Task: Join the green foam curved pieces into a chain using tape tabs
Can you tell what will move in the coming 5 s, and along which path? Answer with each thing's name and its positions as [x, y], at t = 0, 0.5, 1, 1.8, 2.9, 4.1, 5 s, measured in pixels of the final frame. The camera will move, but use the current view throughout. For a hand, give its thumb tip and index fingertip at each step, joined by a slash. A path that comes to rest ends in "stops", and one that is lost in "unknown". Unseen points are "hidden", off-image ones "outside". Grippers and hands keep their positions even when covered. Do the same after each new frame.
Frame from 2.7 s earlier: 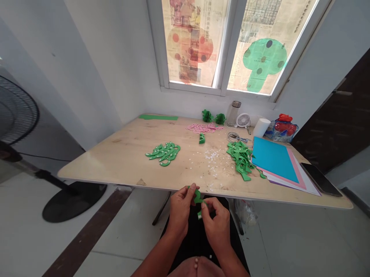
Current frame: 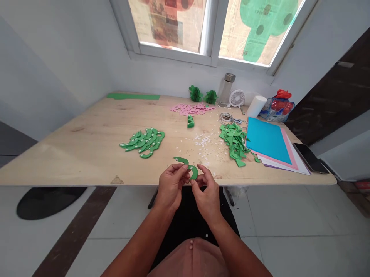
green curved foam piece with tape tabs: [149, 152] [149, 152] [149, 152] [156, 161] [161, 164] [188, 171] [189, 175]
left hand: [190, 166]/[185, 167] [192, 164]/[189, 164] [184, 165]/[185, 163] [151, 166]/[152, 166] [159, 163]/[155, 165] [187, 166]/[184, 170] [186, 169]/[184, 174]
right hand: [194, 181]/[197, 165] [198, 173]/[200, 163] [194, 170]/[194, 172] [193, 169]/[193, 171] [194, 168]/[193, 169] [190, 170]/[187, 169] [191, 171]/[188, 173]

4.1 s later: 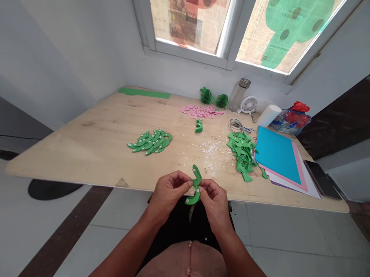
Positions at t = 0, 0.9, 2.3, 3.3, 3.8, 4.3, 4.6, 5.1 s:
stack of green curved foam pieces: [197, 185] [197, 189] [198, 196] [195, 197] [193, 200] [191, 203] [195, 201] [195, 199]
green curved foam piece with tape tabs: [195, 187] [194, 193] [195, 200] hidden hidden hidden hidden hidden
left hand: [195, 182]/[191, 185] [194, 186]/[192, 190] [197, 194]/[196, 188] [196, 191]/[195, 188] [197, 183]/[192, 190] [194, 179]/[191, 188] [194, 190]/[195, 186] [195, 189]/[193, 185]
right hand: [197, 187]/[194, 183] [198, 188]/[194, 188] [198, 190]/[197, 191] [198, 191]/[194, 193] [196, 193]/[194, 198] [193, 196]/[192, 200] [196, 193]/[194, 198] [197, 193]/[195, 197]

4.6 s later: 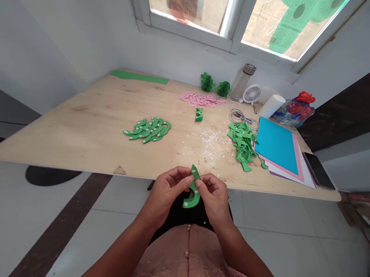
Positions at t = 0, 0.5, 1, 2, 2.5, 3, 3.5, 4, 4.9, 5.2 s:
stack of green curved foam pieces: [195, 189] [195, 187] [195, 186] [196, 184] [194, 182] [190, 188] [188, 192] [189, 194] stops
left hand: [194, 178]/[195, 174] [196, 178]/[194, 173] [191, 180]/[192, 174] [192, 178]/[194, 171] [191, 180]/[198, 174] [188, 183]/[194, 182] [185, 186]/[189, 189] [185, 189]/[189, 193] [186, 190]/[191, 193] [187, 187]/[192, 191]
right hand: [196, 181]/[195, 186] [198, 182]/[195, 185] [198, 180]/[196, 184] [199, 182]/[196, 186] [198, 186]/[192, 187] [195, 193]/[189, 196] [194, 198]/[187, 204] [193, 201]/[188, 206] [195, 202]/[192, 208] [196, 200]/[192, 205]

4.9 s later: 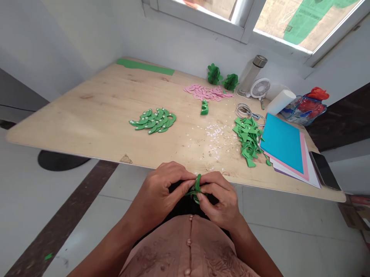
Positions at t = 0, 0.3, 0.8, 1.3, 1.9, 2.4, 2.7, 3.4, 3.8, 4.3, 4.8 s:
stack of green curved foam pieces: [196, 187] [197, 186] [203, 185] [203, 180] [199, 184] [200, 187] [200, 192] [200, 194] [198, 193] [196, 190] [195, 187]
left hand: [192, 181]/[197, 184] [193, 178]/[197, 182] [192, 150]/[195, 150] [197, 163]/[197, 157] [204, 171]/[206, 174] [204, 173]/[206, 170] [203, 177]/[205, 169] [202, 179]/[202, 175] [200, 174]/[203, 172] [199, 173]/[202, 170] [199, 171]/[201, 165]
right hand: [201, 193]/[198, 198] [201, 191]/[198, 196] [206, 181]/[207, 185] [207, 176]/[206, 178] [203, 179]/[203, 183] [204, 180]/[203, 185] [203, 182]/[203, 185] [203, 184]/[202, 186] [200, 185]/[201, 186] [199, 183]/[199, 186] [199, 183]/[198, 186]

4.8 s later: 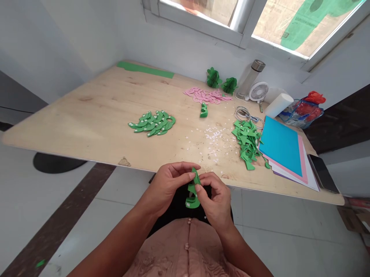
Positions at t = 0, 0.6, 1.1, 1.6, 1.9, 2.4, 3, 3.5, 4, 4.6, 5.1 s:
stack of green curved foam pieces: [194, 191] [194, 191] [194, 191] [193, 192] [194, 192] [192, 188] [195, 183] [194, 181] [192, 183] [189, 187] [193, 182]
left hand: [198, 174]/[200, 168] [200, 176]/[201, 171] [197, 175]/[199, 168] [196, 171]/[196, 166] [195, 169]/[197, 164] [194, 166]/[190, 171] [194, 180]/[193, 179] [193, 176]/[191, 173] [190, 178]/[188, 175] [187, 179]/[185, 182] [190, 178]/[187, 175]

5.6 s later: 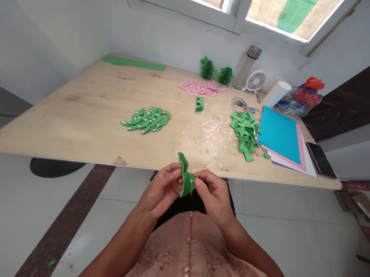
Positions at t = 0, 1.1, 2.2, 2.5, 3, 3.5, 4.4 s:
stack of green curved foam pieces: [186, 178] [180, 184] [187, 179] [187, 178] [189, 179] stops
left hand: [184, 171]/[182, 169] [181, 174]/[181, 177] [186, 172]/[181, 170] [186, 173]/[181, 171] [187, 172]/[182, 171] [188, 173]/[183, 172] [189, 174]/[185, 174]
right hand: [195, 181]/[190, 184] [190, 194]/[185, 193] [195, 187]/[195, 181] [197, 186]/[197, 179] [201, 184]/[194, 179] [200, 185]/[190, 183] [197, 185]/[189, 181]

